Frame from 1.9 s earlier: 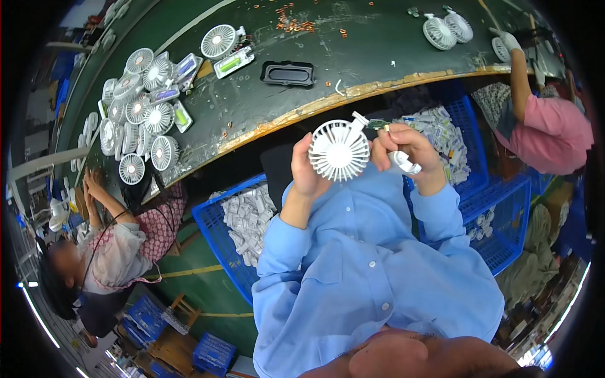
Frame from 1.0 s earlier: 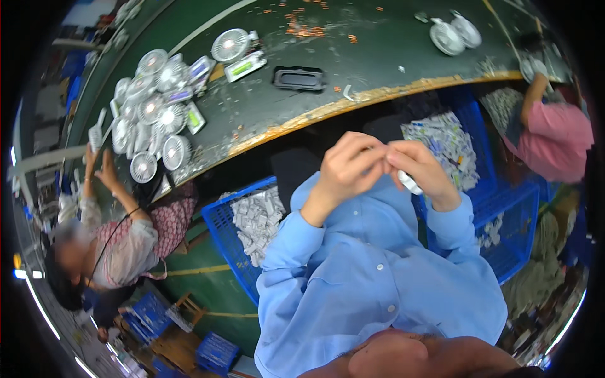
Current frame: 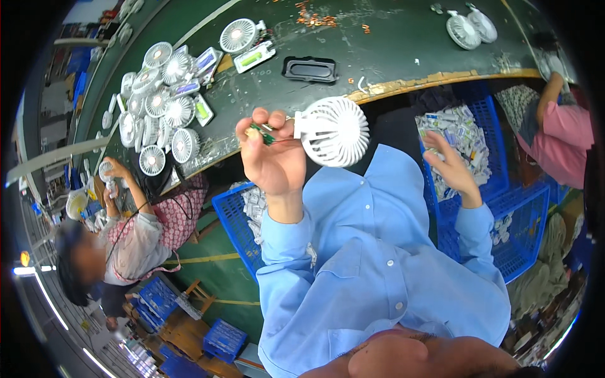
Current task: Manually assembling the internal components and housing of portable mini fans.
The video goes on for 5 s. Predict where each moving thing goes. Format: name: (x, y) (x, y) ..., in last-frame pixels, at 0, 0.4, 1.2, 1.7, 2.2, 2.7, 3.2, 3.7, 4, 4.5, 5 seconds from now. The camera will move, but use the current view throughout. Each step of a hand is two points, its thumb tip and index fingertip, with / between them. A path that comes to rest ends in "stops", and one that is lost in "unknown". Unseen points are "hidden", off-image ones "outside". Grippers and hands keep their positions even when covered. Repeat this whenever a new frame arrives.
white mini fan head with circuit board: (335, 131) (381, 116) (445, 30) stops
white mini fan head with circuit board: (238, 36) (238, 36) (238, 32) (264, 29) (333, 100) (323, 109) (314, 139) (383, 151) (367, 146) (378, 162) (337, 175)
white fan handle with green battery: (254, 57) (254, 57) (254, 57) (382, 27) (364, 108) (350, 159) (384, 155) (407, 153) (411, 158) (410, 177) (471, 177)
left hand: (249, 140)/(241, 129) (299, 109)/(297, 92) (253, 43)/(221, 26) (292, 59)/(216, 20) (356, 131)/(303, 82) (346, 138)/(293, 98) (331, 162)/(280, 130) (384, 157)/(377, 137) (385, 156)/(380, 143) (381, 181)/(381, 170) (318, 176)/(315, 168)
right hand: (426, 155)/(424, 133) (397, 134)/(395, 101) (437, 53)/(447, 46) (375, 68)/(391, 24) (381, 116)/(385, 96) (358, 143)/(353, 121) (377, 139)/(374, 140) (394, 152)/(391, 143) (392, 159)/(394, 149) (389, 176)/(395, 177) (462, 160)/(465, 169)

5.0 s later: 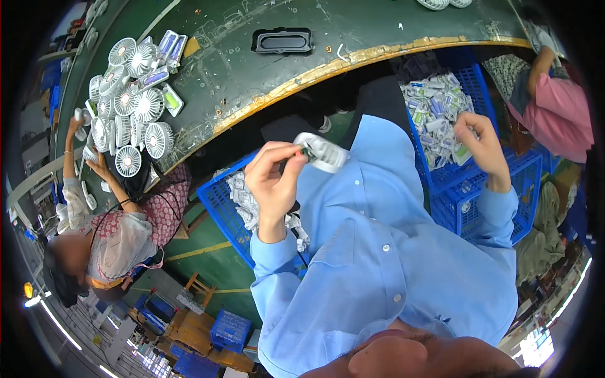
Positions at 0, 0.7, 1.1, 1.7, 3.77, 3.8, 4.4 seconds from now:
white mini fan head with circuit board: (321, 152) (350, 125) (362, 101) (464, 42) (490, 20) (496, 24) hidden
left hand: (301, 155)/(297, 147) (260, 109)/(274, 102) (286, 105)/(289, 99) (165, 134)/(132, 153) (122, 122)/(111, 129) (121, 120)/(111, 127) (112, 103)/(98, 104)
right hand: (455, 130)/(459, 139) (370, 143)/(357, 114) (375, 126)/(378, 92) (469, 57)/(471, 52) (485, 20)/(487, 25) (487, 23)/(489, 26) (460, 53)/(461, 46)

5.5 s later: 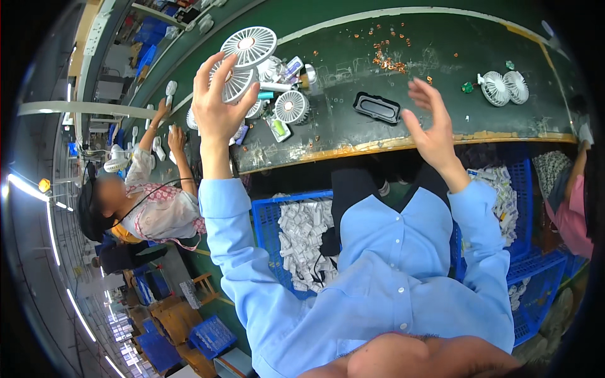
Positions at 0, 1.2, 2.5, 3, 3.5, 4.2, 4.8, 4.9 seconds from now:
white mini fan head with circuit board: (230, 79) (391, 188) (423, 204) (432, 227) (434, 167) (430, 177) (445, 148) (454, 113)
white fan handle with battery: hidden hidden (437, 240) (466, 249) hidden hidden hidden hidden
round white fan grille cover: (249, 45) (485, 114) stops
left hand: (253, 83)/(236, 58) (412, 215)/(404, 161) (422, 226)/(427, 220) (411, 215)/(414, 210) (373, 167)/(378, 154) (432, 207)/(410, 149) (432, 192)/(395, 132) (414, 176)/(385, 133)
right hand: (406, 113)/(414, 81) (497, 123)/(502, 128) (427, 225)/(426, 232) (465, 241)/(466, 249) (450, 191)/(424, 183) (433, 204)/(446, 171) (440, 176)/(456, 129) (449, 134)/(467, 98)

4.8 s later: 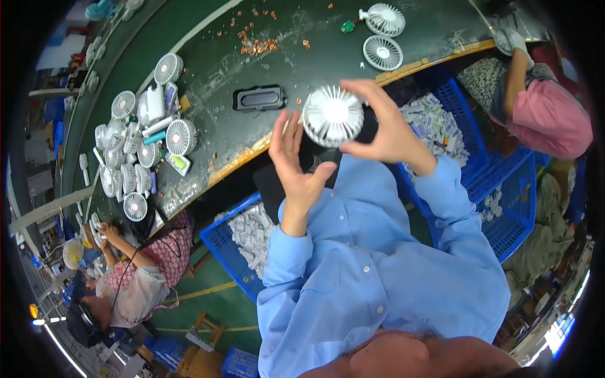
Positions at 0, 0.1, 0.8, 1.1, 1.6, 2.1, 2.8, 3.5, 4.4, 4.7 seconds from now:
white mini fan head with circuit board: (333, 116) (334, 70) outside outside outside outside outside outside hidden hidden
round white fan grille cover: (382, 53) (382, 53) (382, 53) (376, 58) (386, 62) (395, 123) (341, 150) (350, 166) (369, 142) (385, 122)
white mini fan head with circuit board: hidden hidden (108, 185) (101, 183) (42, 195) (200, 103) (323, 147) (332, 162) (358, 152) (385, 120)
white fan handle with green battery: hidden hidden hidden hidden (62, 158) (295, 126) hidden hidden hidden (350, 174)
left hand: (342, 166)/(276, 121) (316, 157)/(266, 127) (121, 173)/(101, 195) (107, 174)/(94, 193) (41, 198)/(33, 199) (162, 145)/(181, 72) (288, 160)/(307, 104) (309, 171)/(317, 119) (380, 174)/(333, 118) (373, 174)/(315, 118)
right hand: (347, 143)/(344, 86) (342, 93)/(349, 45) (396, 14)/outside (373, 62)/(375, 36) (398, 49)/(373, 46) (407, 102)/(385, 88) (341, 169)/(329, 91) (351, 201)/(334, 114) (388, 143)/(338, 108) (407, 95)/(352, 88)

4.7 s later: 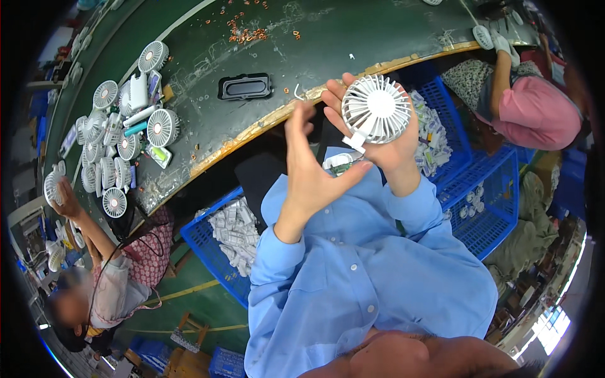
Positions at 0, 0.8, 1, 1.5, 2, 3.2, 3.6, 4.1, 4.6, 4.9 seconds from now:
white mini fan head with circuit board: (376, 109) (318, 116) (317, 130) (340, 152) hidden (314, 182) (311, 164) (317, 184) (264, 178) (355, 128)
white fan handle with green battery: (339, 163) (327, 154) (328, 151) (335, 172) (343, 203) (364, 216) (360, 210) (378, 210) hidden hidden
left hand: (363, 163)/(305, 104) (312, 141)/(320, 139) (293, 144)/(319, 132) (323, 166)/(327, 162) (340, 206)/(344, 203) (338, 216)/(337, 198) (330, 190)/(338, 178) (346, 193)/(346, 189) (215, 167)/(234, 156) (247, 111)/(265, 108)
right hand: (399, 85)/(344, 75) (348, 151)/(348, 121) (329, 171)/(334, 139) (340, 172)/(338, 172) (346, 206)/(352, 204) (342, 198)/(345, 212) (339, 187)/(344, 199) (358, 189)/(363, 195) (400, 135)/(410, 124) (350, 150)/(335, 123)

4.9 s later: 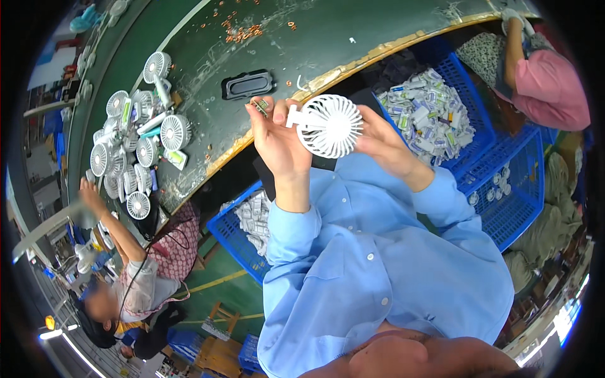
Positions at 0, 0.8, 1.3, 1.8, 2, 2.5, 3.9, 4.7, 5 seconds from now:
white mini fan head with circuit board: (329, 126) outside outside outside outside outside hidden hidden hidden
white mini fan head with circuit board: hidden (107, 146) (86, 149) (247, 119) (273, 135) (322, 152) (327, 150) (358, 121) (366, 108)
white fan handle with green battery: hidden hidden (118, 133) (333, 176) (362, 183) (389, 177) hidden hidden hidden
left hand: (246, 110)/(261, 106) (125, 141)/(95, 160) (105, 136)/(65, 148) (284, 140)/(203, 90) (311, 153)/(233, 135) (347, 186)/(288, 151) (250, 162)/(258, 146) (346, 137)/(325, 103) (356, 124)/(346, 92)
right hand: (357, 139)/(340, 110) outside (379, 64)/(379, 51) (321, 185)/(310, 179) (340, 172)/(333, 176) (372, 164)/(365, 183) (402, 129)/(403, 108) (373, 140)/(373, 101) (379, 128)/(385, 89)

